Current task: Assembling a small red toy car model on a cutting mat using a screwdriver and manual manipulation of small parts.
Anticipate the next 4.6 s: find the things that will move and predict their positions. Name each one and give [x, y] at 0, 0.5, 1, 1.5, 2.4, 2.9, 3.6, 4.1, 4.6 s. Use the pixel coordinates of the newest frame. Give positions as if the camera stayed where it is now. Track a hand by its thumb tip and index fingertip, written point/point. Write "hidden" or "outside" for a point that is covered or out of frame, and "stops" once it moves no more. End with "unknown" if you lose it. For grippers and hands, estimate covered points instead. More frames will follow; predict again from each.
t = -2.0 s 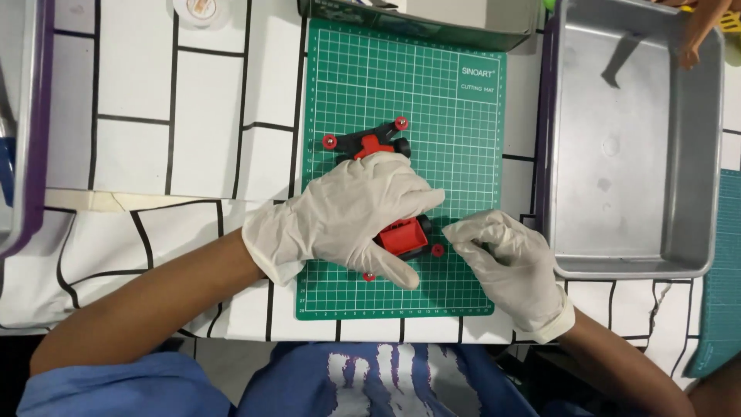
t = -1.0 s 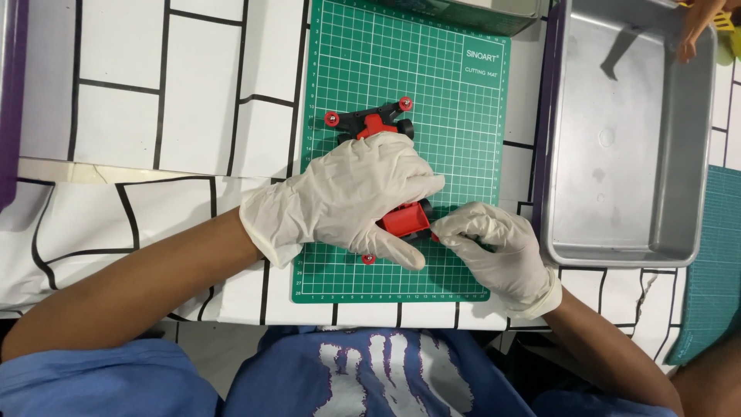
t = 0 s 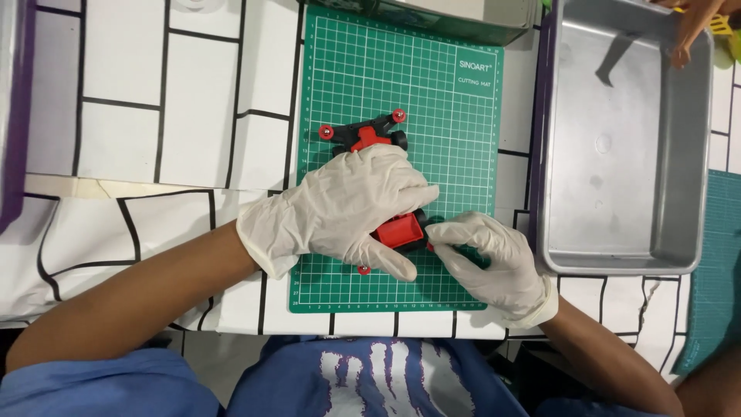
red toy race car: [382, 189] [392, 195] [403, 220] [440, 150] [439, 132] [439, 132] [439, 132] [439, 132] [449, 136]
blue-handled screwdriver: outside outside outside outside outside outside outside [472, 328] [481, 301]
left hand: [407, 285]/[431, 191] [410, 287]/[440, 196] [365, 228]/[443, 206] [441, 189]/[469, 124] outside outside outside [473, 297]/[469, 273] [467, 197]/[496, 98]
right hand: [439, 243]/[434, 233] [436, 257]/[433, 229] [468, 258]/[475, 226] [502, 249]/[495, 221] [471, 298]/[458, 285] [471, 295]/[463, 274] [454, 287]/[448, 265] [441, 304]/[447, 268] [465, 291]/[464, 291]

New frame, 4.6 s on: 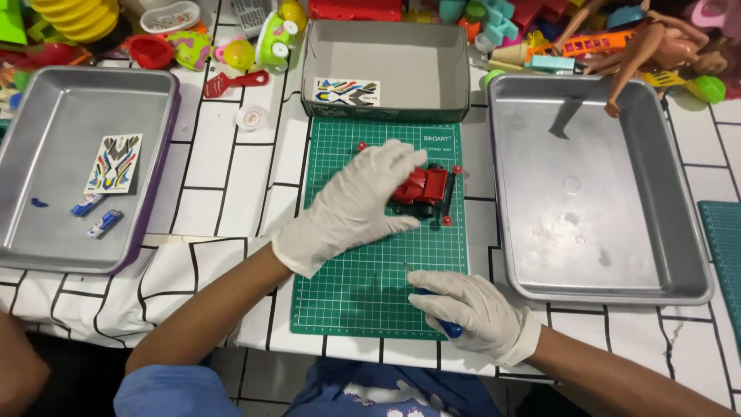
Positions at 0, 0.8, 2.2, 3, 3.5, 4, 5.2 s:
red toy race car: [411, 185] [365, 216] [359, 222] [361, 221] [360, 222] [363, 218] [364, 216]
blue-handled screwdriver: [438, 310] [464, 240] [440, 189] [438, 190] [437, 197] [443, 199] [417, 239]
left hand: [420, 225]/[422, 151] [358, 254]/[394, 192] [388, 245]/[398, 207] [389, 245]/[400, 208] [389, 249]/[399, 204] [384, 254]/[398, 195] [370, 229]/[380, 201]
right hand: [428, 306]/[414, 297] [450, 250]/[480, 196] [437, 208]/[456, 157] [427, 213]/[449, 166] [427, 214]/[448, 171] [439, 211]/[448, 178] [420, 254]/[426, 213]

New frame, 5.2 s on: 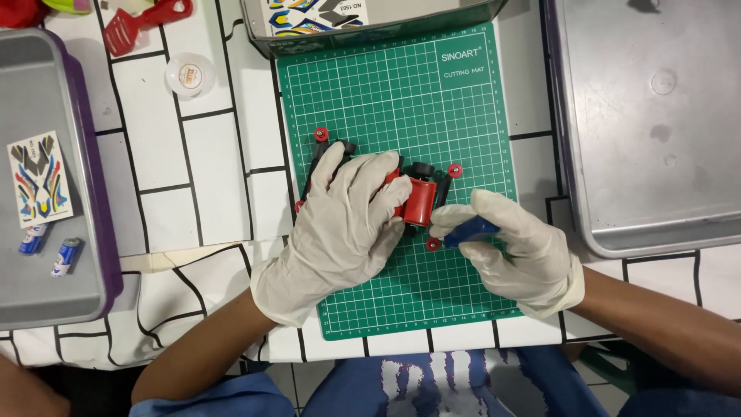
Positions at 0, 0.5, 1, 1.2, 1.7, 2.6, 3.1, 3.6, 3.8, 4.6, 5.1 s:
red toy race car: [380, 191] [380, 191] [375, 192] [372, 194] [387, 209] [368, 228] [341, 190] [285, 154] [321, 170] [405, 248] [403, 238]
blue-handled screwdriver: [465, 232] [453, 240] [481, 217] [493, 207] [528, 178] [527, 178] [534, 177] [540, 178] [539, 171] [559, 151] [535, 145]
left hand: [397, 219]/[404, 180] [392, 217]/[406, 179] [395, 213]/[401, 180] [395, 215]/[400, 181] [402, 230]/[416, 175] [479, 260]/[401, 177] [392, 215]/[336, 155] [324, 184]/[293, 136] [330, 216]/[330, 167] [426, 257]/[428, 180] [423, 261]/[430, 176]
right hand: [467, 241]/[477, 198] [457, 245]/[459, 216] [453, 264]/[435, 250] [446, 262]/[431, 242] [528, 183]/[566, 117] [531, 180]/[574, 120] [539, 177]/[577, 116] [541, 178]/[573, 113] [542, 171]/[578, 108] [561, 154]/[617, 87] [536, 151]/[579, 86]

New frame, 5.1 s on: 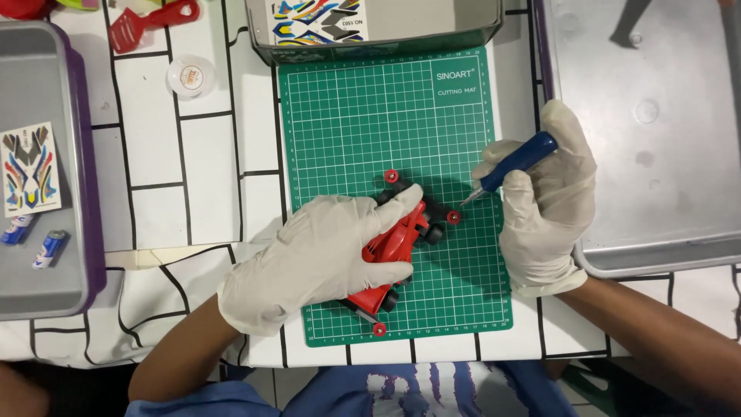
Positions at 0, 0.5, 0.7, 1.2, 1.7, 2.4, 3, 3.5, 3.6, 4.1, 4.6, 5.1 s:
red toy race car: [388, 247] [386, 247] [386, 246] [385, 247] [384, 246] [382, 247] [380, 249] [372, 258] stops
blue-handled screwdriver: [513, 164] [491, 191] [487, 197] [488, 200] [486, 197] [480, 201] [514, 184] [499, 175] [497, 176] [478, 204] [476, 208] [478, 211]
left hand: [406, 269]/[416, 188] [403, 265]/[420, 196] [401, 265]/[419, 193] [400, 265]/[420, 193] [399, 265]/[420, 191] [397, 266]/[418, 193] [392, 272]/[403, 202] [384, 276]/[417, 240] [395, 296]/[408, 236] [392, 276]/[414, 231] stops
right hand: [513, 170]/[553, 113] [495, 204]/[513, 143] [494, 209]/[509, 152] [494, 209]/[507, 161] [492, 207]/[504, 155] [482, 214]/[492, 166] [510, 190]/[542, 149] [489, 184]/[536, 130] [488, 186]/[536, 129] [476, 213]/[506, 158] [474, 219]/[500, 165] [481, 220]/[506, 170]

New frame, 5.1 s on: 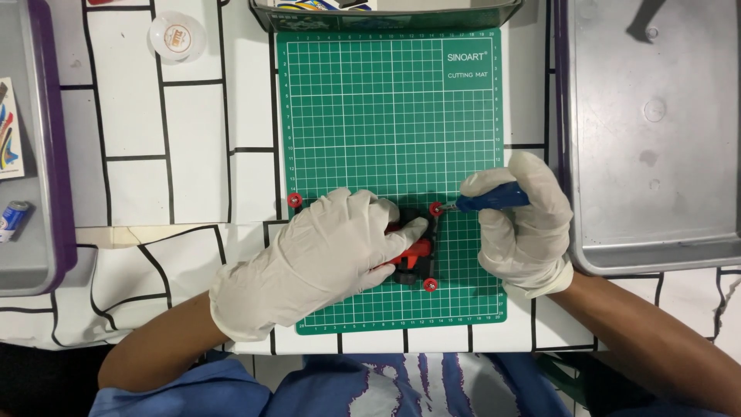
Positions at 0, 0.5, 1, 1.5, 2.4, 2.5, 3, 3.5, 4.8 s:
red toy race car: [367, 241] [366, 241] [369, 240] [383, 227] [383, 225] [383, 225] [383, 225] [379, 221] outside
blue-handled screwdriver: [489, 199] [472, 208] [465, 203] [512, 173] [462, 206] [418, 183] outside [26, 204] [31, 213]
open gray cardboard box: [384, 13] [384, 13] [384, 13] [384, 13] [384, 13] [384, 13] [384, 13] [384, 13] outside
left hand: [390, 263]/[418, 216] [394, 256]/[417, 214] [392, 262]/[411, 223] [402, 257]/[427, 213] [434, 205]/[443, 190] [388, 191]/[395, 172] outside [38, 233]/[31, 231] [290, 37]/outside
right hand: [490, 209]/[523, 157] [479, 218]/[483, 179] [458, 198]/[470, 181] [487, 180]/[528, 125] [465, 217]/[511, 173] [471, 219]/[553, 145] [454, 220]/[462, 173] [406, 269]/[392, 215] outside

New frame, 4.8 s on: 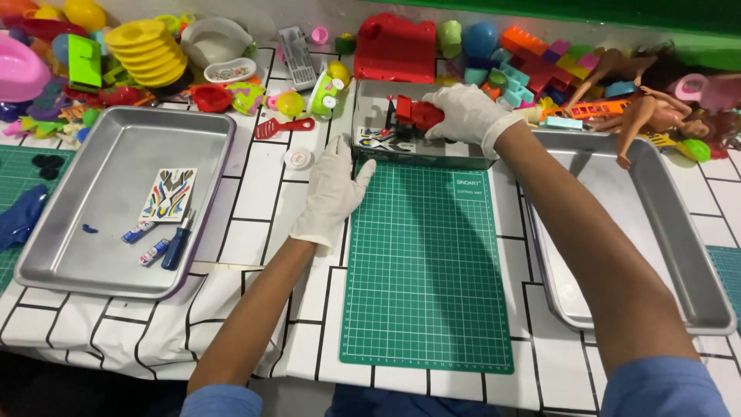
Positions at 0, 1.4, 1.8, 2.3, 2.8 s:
red toy race car: [421, 117] [425, 250] stops
open gray cardboard box: [423, 127] [423, 247] [424, 257] [433, 252] [435, 250]
left hand: [374, 161]/[345, 136] [377, 304]/[339, 273] [355, 329]/[322, 286] [352, 319]/[337, 273] [338, 313]/[336, 242]
right hand: [426, 142]/[422, 100] [496, 282]/[495, 260] [482, 338]/[515, 270] [490, 324]/[524, 263] [491, 313]/[524, 244]

